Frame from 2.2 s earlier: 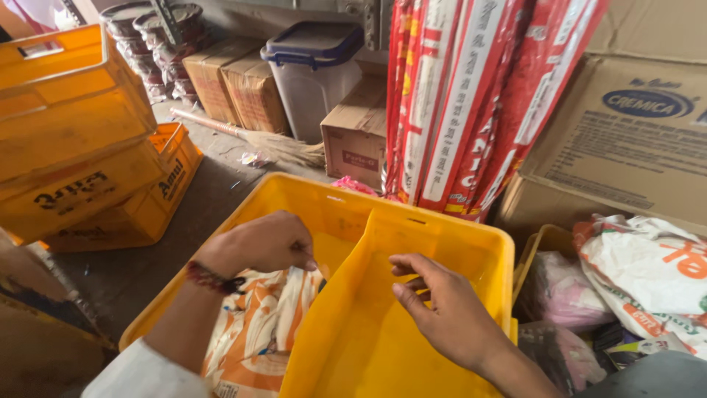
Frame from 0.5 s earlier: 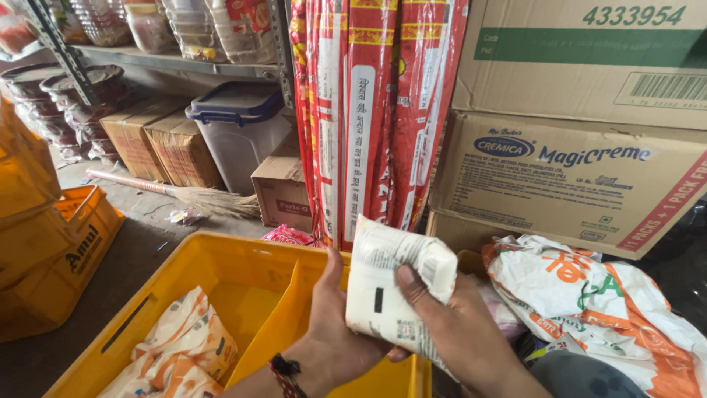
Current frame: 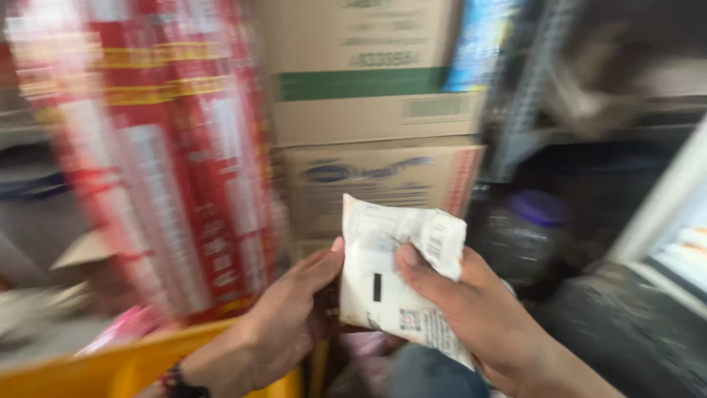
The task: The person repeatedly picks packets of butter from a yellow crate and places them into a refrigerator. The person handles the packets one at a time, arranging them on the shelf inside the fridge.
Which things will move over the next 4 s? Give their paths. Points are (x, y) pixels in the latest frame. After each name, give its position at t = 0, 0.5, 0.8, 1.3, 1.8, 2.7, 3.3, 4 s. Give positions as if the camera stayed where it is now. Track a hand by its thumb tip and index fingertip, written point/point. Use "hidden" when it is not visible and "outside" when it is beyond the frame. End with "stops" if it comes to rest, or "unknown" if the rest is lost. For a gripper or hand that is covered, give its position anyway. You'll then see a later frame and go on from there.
white and orange butter packet: (400, 276) outside outside outside outside stops
left hand: (335, 244)/(372, 253) outside outside outside outside outside outside outside
right hand: (405, 254)/(380, 252) outside outside outside outside (164, 393)/(158, 362) outside outside

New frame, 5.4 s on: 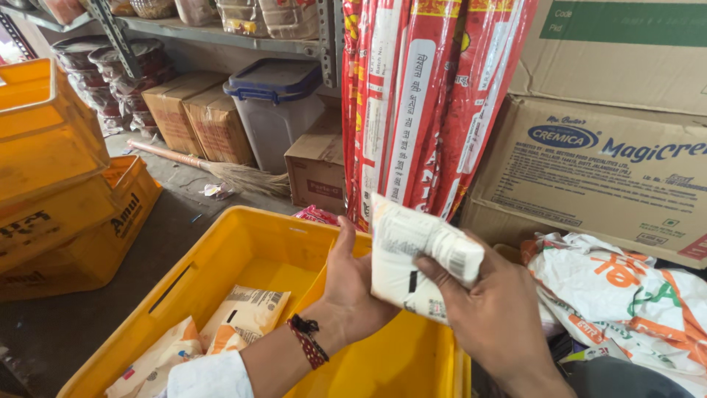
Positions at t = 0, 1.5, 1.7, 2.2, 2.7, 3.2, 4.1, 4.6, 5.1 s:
white and orange butter packet: (420, 265) outside outside hidden hidden hidden hidden hidden hidden
white and orange butter packet: (246, 315) (246, 315) (246, 315) (246, 315) (246, 315) (246, 315) (246, 315) (275, 326) (240, 282)
left hand: (337, 217)/(420, 230) (679, 289)/(649, 292) outside unknown
right hand: (426, 259)/(436, 239) outside unknown

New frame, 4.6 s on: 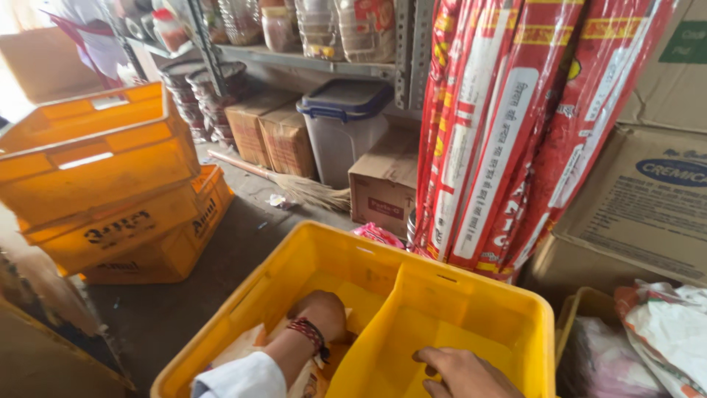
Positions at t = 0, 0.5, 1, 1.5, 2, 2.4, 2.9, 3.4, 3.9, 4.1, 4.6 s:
white and orange butter packet: (331, 345) (307, 299) (418, 341) (512, 317) (490, 321) (486, 319) (559, 328) (567, 346) (642, 346) outside hidden
left hand: (349, 330)/(332, 319) (306, 269)/(315, 261) (395, 303)/(390, 295) (393, 226)/(426, 252) (392, 273)/(486, 283) (390, 272)/(489, 288) (414, 274)/(499, 306) (435, 292)/(427, 339) (538, 272)/(566, 283) (682, 246)/outside outside
right hand: (434, 385)/(421, 359) (418, 352)/(409, 326) (388, 346)/(405, 279) (499, 332)/(498, 303) (493, 345)/(490, 292) (496, 346)/(496, 287) (540, 332)/(536, 302) (548, 348)/(541, 317) (596, 346)/(602, 308) outside unknown

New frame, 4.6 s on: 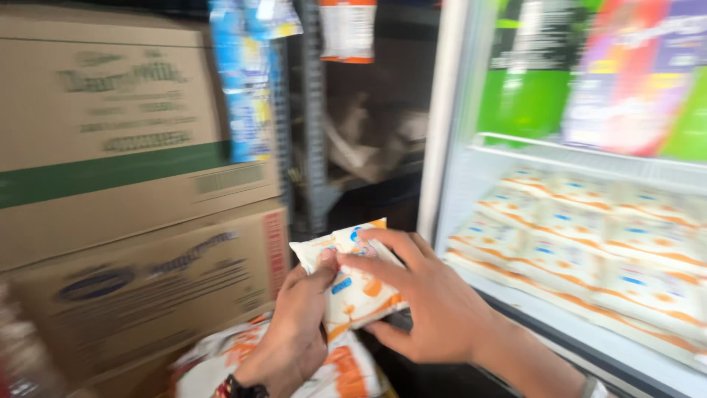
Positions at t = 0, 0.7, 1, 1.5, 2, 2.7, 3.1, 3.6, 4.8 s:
white and orange butter packet: (351, 276) (513, 218) (495, 225) (487, 231) (485, 224) (493, 219) stops
left hand: (328, 253)/(347, 253) (500, 190)/(493, 222) (465, 257)/(458, 273) (424, 324)/(420, 333) (429, 353)/(420, 361) (486, 306)/(486, 316) (478, 315)/(478, 324) (424, 293)/(420, 272) unknown
right hand: (382, 324)/(351, 259) (533, 216)/(544, 211) (514, 206)/(535, 224) (484, 218)/(483, 205) (471, 215)/(480, 197) (474, 214)/(482, 198) (461, 224)/(477, 202) (421, 239)/(423, 229) outside

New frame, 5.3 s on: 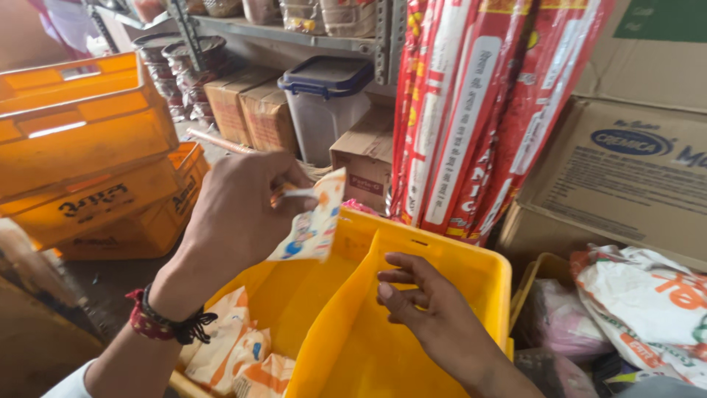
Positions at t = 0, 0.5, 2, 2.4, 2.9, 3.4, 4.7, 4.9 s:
white and orange butter packet: (312, 221) (484, 295) hidden hidden hidden hidden hidden hidden
white and orange butter packet: (266, 377) hidden hidden hidden hidden hidden (243, 381) (250, 368)
left hand: (310, 208)/(299, 190) (490, 260)/(503, 232) unknown
right hand: (387, 286)/(388, 260) (475, 279)/(467, 252) unknown

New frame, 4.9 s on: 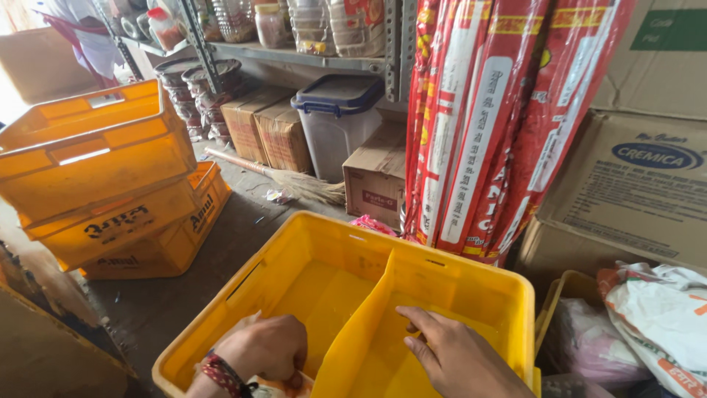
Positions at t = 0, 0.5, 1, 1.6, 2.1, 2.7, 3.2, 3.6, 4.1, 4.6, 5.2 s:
white and orange butter packet: (282, 385) (286, 258) (454, 278) (513, 272) (492, 282) (470, 296) (526, 292) (603, 286) outside hidden hidden
left hand: (294, 387)/(293, 371) (274, 240)/(268, 246) (437, 251)/(425, 261) (404, 259)/(489, 276) (408, 258)/(497, 267) (417, 253)/(486, 257) (449, 276)/(467, 316) (497, 259)/(516, 292) outside unknown
right hand: (407, 341)/(400, 306) (408, 331)/(400, 303) (437, 301)/(457, 247) (534, 271)/(530, 252) (514, 286)/(528, 256) (498, 303)/(513, 273) (545, 292)/(547, 268) (651, 292)/(628, 282) unknown

